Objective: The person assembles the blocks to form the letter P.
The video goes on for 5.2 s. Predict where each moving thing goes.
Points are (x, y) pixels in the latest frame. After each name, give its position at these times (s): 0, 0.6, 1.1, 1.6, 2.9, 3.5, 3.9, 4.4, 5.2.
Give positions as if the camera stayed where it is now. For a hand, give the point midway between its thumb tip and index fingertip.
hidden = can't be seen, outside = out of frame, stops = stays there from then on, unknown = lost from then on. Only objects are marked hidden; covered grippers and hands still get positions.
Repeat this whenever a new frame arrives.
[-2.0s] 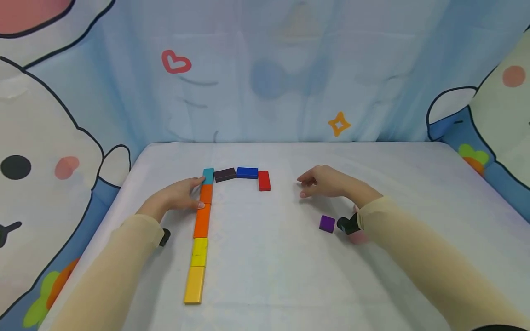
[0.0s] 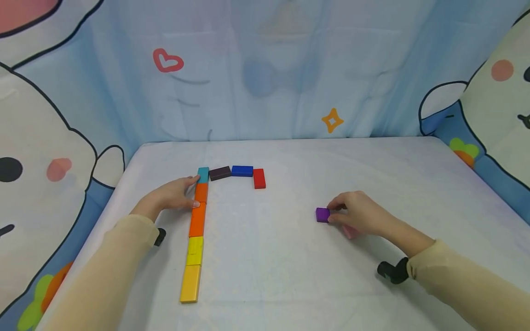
small purple block: (322, 214) (290, 200) (259, 197) (234, 200) (211, 201) stops
right hand: (340, 214) (308, 200) (277, 196) (253, 198) (231, 199) (231, 199) (233, 199) (258, 201) (353, 194)

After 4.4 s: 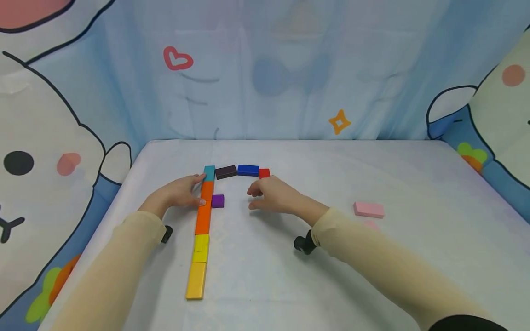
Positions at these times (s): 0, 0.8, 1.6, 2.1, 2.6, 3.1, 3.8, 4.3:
pink rectangular block: (369, 210) (369, 210) (370, 210) (367, 209) (339, 200) (309, 196) (268, 199) (252, 200)
right hand: (264, 201) (360, 196) (390, 208) (388, 207) (361, 199) (331, 195) (292, 197) (275, 198)

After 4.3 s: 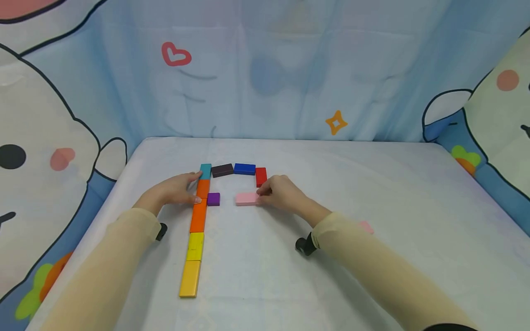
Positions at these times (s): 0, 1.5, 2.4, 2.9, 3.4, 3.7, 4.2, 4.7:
pink rectangular block: (248, 199) (232, 199) stops
right hand: (271, 197) (256, 197) (258, 197) (277, 197) (321, 200) (348, 208) (371, 221) (381, 234)

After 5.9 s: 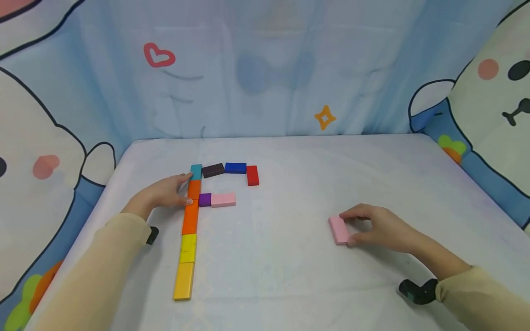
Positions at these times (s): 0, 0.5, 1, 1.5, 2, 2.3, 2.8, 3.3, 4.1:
pink rectangular block: (340, 230) (327, 224) (296, 217) (268, 207) (252, 198) (249, 195) (248, 194) (247, 192) hidden
right hand: (354, 227) (342, 221) (315, 214) (288, 206) (273, 198) (270, 196) stops

